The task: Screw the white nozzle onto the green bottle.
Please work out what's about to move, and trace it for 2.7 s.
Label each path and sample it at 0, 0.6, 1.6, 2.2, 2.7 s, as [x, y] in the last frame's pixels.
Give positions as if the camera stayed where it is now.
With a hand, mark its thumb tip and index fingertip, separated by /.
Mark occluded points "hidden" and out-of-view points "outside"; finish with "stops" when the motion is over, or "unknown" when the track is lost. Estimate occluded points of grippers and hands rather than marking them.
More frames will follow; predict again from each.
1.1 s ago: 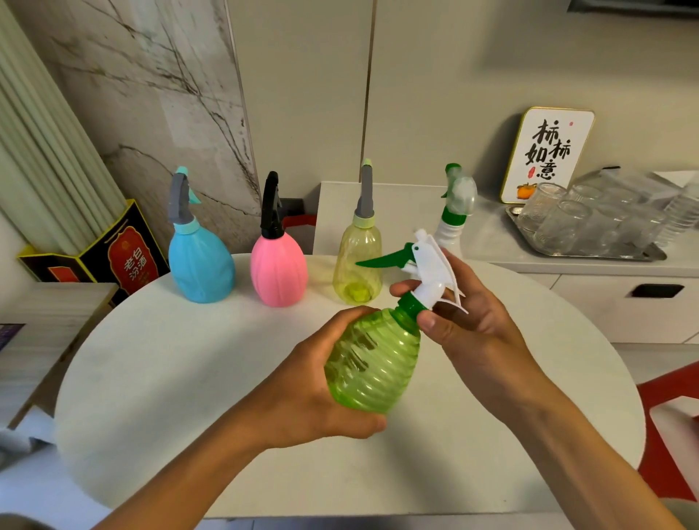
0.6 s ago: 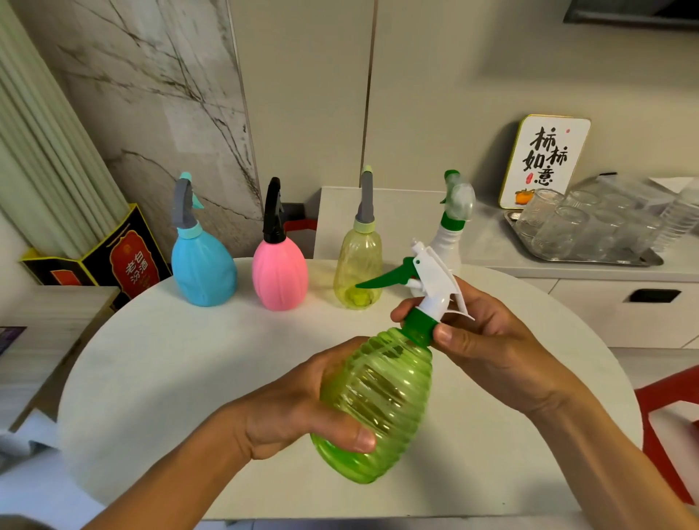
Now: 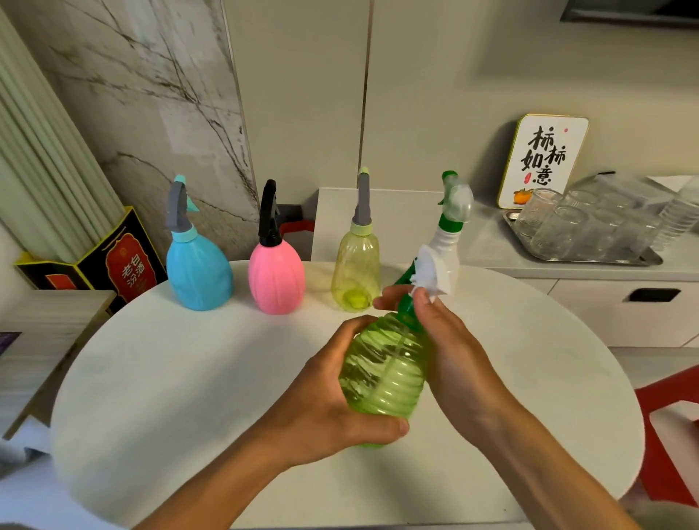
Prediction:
green ribbed bottle: [383, 373] [380, 360] [388, 359] [388, 378] [393, 373]
white spray nozzle with green trigger: [425, 278] [428, 279] [434, 264] [428, 273] [428, 270]
left hand: [405, 426]/[395, 328] [405, 417]/[388, 314] [416, 414]/[391, 330] [413, 424]/[403, 352] [423, 418]/[397, 343]
right hand: [414, 293]/[383, 299] [412, 297]/[386, 294] [429, 294]/[407, 289] [422, 304]/[395, 295] [418, 301]/[396, 296]

